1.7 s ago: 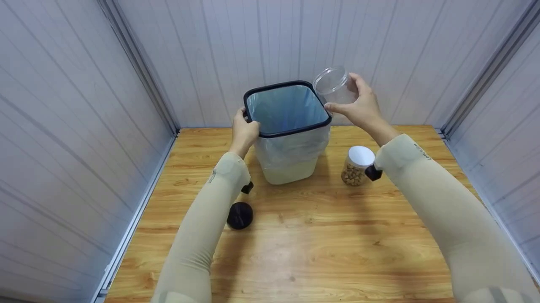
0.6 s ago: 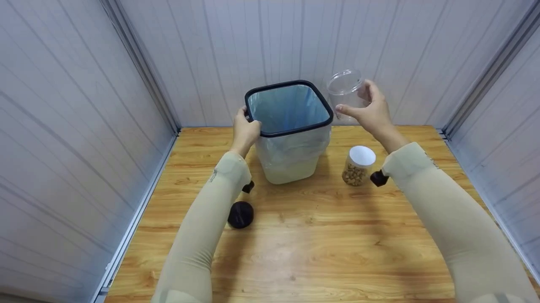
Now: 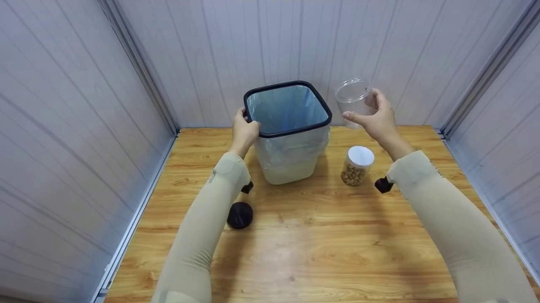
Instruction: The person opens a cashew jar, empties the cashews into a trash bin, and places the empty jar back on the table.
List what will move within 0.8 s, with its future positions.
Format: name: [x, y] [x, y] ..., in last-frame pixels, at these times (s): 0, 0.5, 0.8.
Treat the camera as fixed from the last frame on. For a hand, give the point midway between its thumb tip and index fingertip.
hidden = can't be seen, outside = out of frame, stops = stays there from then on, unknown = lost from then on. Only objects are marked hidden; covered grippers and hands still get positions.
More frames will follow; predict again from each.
clear open plastic jar: [355, 103] [361, 108] [365, 112]
right hand: [351, 100] [358, 106] [363, 110]

